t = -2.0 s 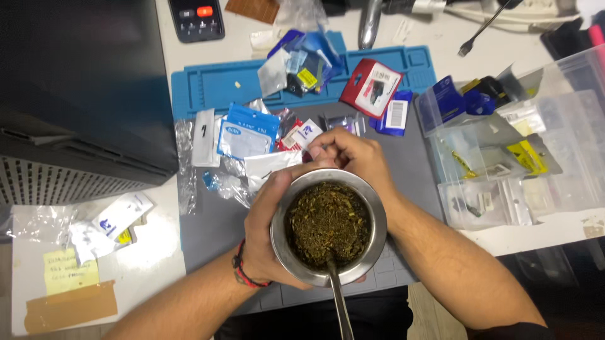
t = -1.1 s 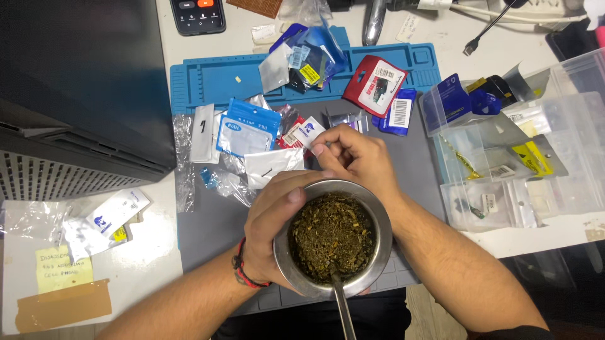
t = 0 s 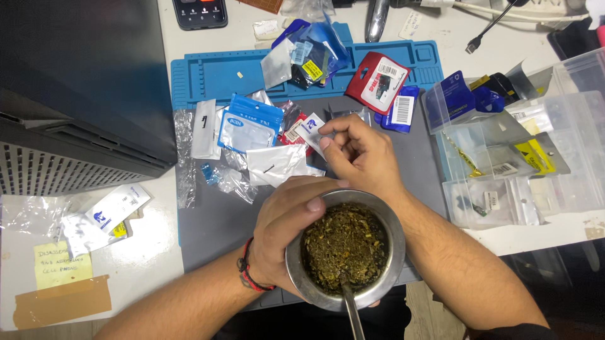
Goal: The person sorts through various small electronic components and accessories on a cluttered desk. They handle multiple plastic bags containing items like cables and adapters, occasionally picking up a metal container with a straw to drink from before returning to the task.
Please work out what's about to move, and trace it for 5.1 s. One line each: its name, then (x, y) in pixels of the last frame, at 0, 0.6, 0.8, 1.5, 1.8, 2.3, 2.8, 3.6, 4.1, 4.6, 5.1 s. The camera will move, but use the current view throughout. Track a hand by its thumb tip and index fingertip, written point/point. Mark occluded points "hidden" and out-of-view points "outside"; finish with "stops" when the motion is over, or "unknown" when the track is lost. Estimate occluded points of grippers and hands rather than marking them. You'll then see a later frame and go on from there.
metal mate cup with straw: (345, 249) (344, 249) (319, 219) outside outside outside outside stops
clear bag with purple part and barcode labels: (348, 115) (348, 115) (343, 119) (331, 128) (333, 125) (334, 130) (342, 124) (318, 118) (310, 130) (298, 130) (318, 139)
left hand: (350, 288)/(320, 208) (351, 300)/(317, 205) (332, 281)/(278, 174) (64, 308)/outside (43, 284)/outside (54, 271)/outside (154, 339)/outside (309, 151)/(282, 120) (299, 140)/(300, 125) (290, 132)/(288, 155) (300, 137)/(284, 164)
right hand: (324, 142)/(323, 135) (323, 142)/(321, 138) (323, 138)/(323, 134) (330, 134)/(329, 131) (334, 132)/(333, 129) (335, 132)/(334, 130) (345, 123)/(345, 112) (325, 146)/(331, 140) (333, 147)/(324, 133) (319, 152)/(324, 133) (315, 162)/(324, 148)

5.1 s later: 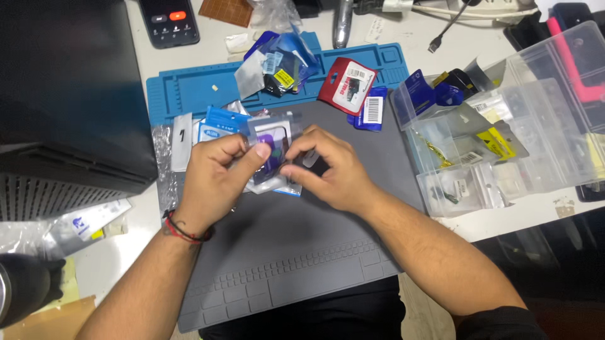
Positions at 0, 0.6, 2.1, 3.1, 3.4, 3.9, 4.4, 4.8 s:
clear bag with purple part and barcode labels: (273, 144) (311, 137) (273, 160) stops
red spare parts pouch with white window: hidden hidden (321, 83) (254, 114) (273, 130) (274, 147) (278, 141) (270, 146)
left hand: (264, 145)/(251, 173) (181, 123)/(179, 111) (211, 140)/(205, 123) (243, 140)/(235, 109) (264, 156)/(259, 140) (276, 169)/(266, 124) (280, 166)/(276, 160) (281, 167)/(279, 158)
right hand: (280, 167)/(287, 153) (325, 126)/(339, 121) (319, 108)/(339, 64) (315, 145)/(304, 126) (303, 155)/(326, 107) (313, 142)/(341, 87) (304, 138)/(325, 110) (283, 160)/(294, 132)

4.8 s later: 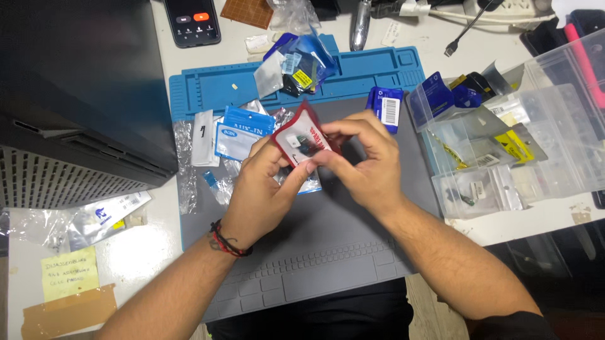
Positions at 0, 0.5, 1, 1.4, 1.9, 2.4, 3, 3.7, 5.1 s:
red spare parts pouch with white window: (304, 140) (311, 143) (344, 182) outside (602, 152) (572, 189) (552, 188) (536, 184) (536, 184)
red pouch with barcode sticker: (298, 127) (298, 127) (298, 127) (298, 127) (298, 127) (298, 127) (298, 127) (298, 127) (305, 117)
small white pouch with blue logo: (320, 146) (320, 146) (320, 146) (320, 146) (320, 146) (320, 146) (320, 146) (320, 146) (332, 126)
left hand: (309, 163)/(307, 154) (312, 165)/(305, 133) (325, 187)/(332, 178) (327, 186)/(324, 169) (320, 184)/(319, 170) (318, 182)/(318, 169) (319, 176)/(317, 164) (259, 128)/(248, 105) (262, 148)/(280, 154)
right hand: (312, 156)/(324, 129) (321, 158)/(330, 144) (350, 184)/(345, 163) outside (603, 148)/outside (573, 184)/(575, 181) (545, 186)/(556, 169) unknown

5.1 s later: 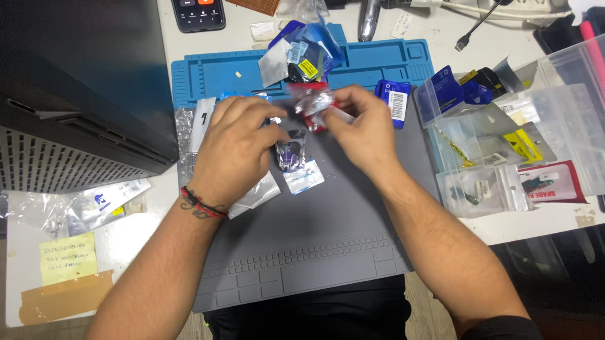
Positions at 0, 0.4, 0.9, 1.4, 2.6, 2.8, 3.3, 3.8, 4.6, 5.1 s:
red pouch with barcode sticker: (311, 104) (308, 115) (289, 116) (288, 120) (302, 130) (309, 131) (305, 138) (307, 145) (303, 132) (318, 131)
small white pouch with blue logo: (338, 115) hidden hidden hidden hidden hidden hidden hidden (299, 120) (299, 120)
left hand: (265, 134)/(284, 142) (322, 162)/(312, 119) (283, 118)/(280, 95) (286, 122)/(271, 89) (289, 122)/(295, 119) (294, 126)/(295, 114) (293, 127)/(291, 118) (296, 133)/(298, 123) (301, 134)/(308, 122) (302, 139)/(314, 133)
right hand: (324, 111)/(325, 105) (317, 133)/(323, 129) (311, 124)/(322, 109) (313, 126)/(314, 113) (317, 128)/(316, 127) (318, 124)/(316, 121) (316, 130)/(316, 117) (319, 126)/(319, 127) (310, 129)/(317, 114) (313, 130)/(323, 138)

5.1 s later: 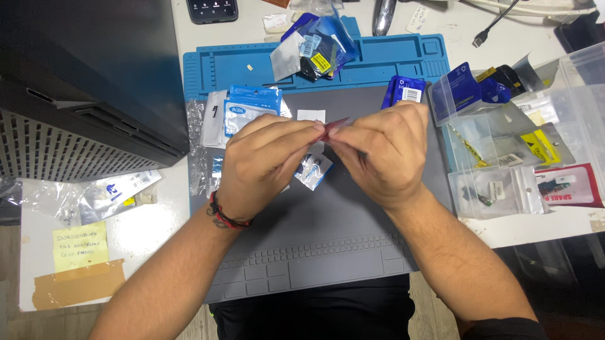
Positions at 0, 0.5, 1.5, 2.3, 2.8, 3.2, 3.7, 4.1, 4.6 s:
red pouch with barcode sticker: (329, 128) (321, 136) (308, 155) (322, 140) (320, 135) (319, 134) (322, 133) (325, 128) (320, 136)
left hand: (312, 135)/(324, 130) (315, 151)/(313, 140) (316, 162)/(322, 139) (308, 150)/(330, 137) (300, 137)/(325, 130) (300, 135)/(324, 130) (316, 139)/(311, 151) (316, 135)/(307, 133) (310, 134)/(310, 139)
right hand: (324, 127)/(334, 136) (323, 139)/(332, 150) (294, 162)/(307, 155) (326, 127)/(325, 136) (317, 143)/(319, 124) (319, 131)/(329, 122) (330, 121)/(346, 77) (330, 129)/(342, 90) (320, 135)/(327, 108)

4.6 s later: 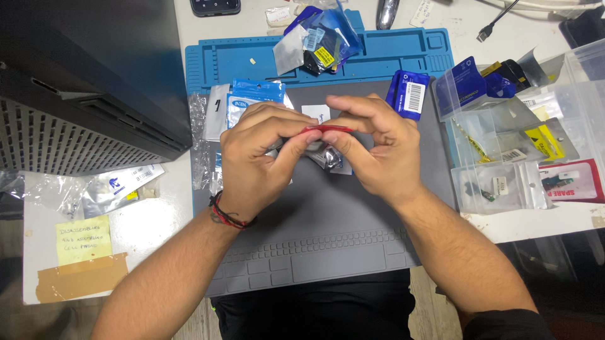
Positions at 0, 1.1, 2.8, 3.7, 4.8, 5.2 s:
clear bag with purple part and barcode labels: (324, 157) (324, 157) (314, 153) (328, 116) (326, 124) (342, 103)
red pouch with barcode sticker: (326, 130) (604, 204) (568, 185) stops
left hand: (316, 129)/(316, 134) (337, 184)/(334, 157) (285, 149)/(314, 130) (310, 128)/(305, 101) (317, 136)/(313, 111) (329, 150)/(325, 114)
right hand: (326, 130)/(333, 102) outside (511, 165)/(540, 139) (342, 129)/(346, 125) (339, 133)/(345, 123) (344, 128)/(356, 126)

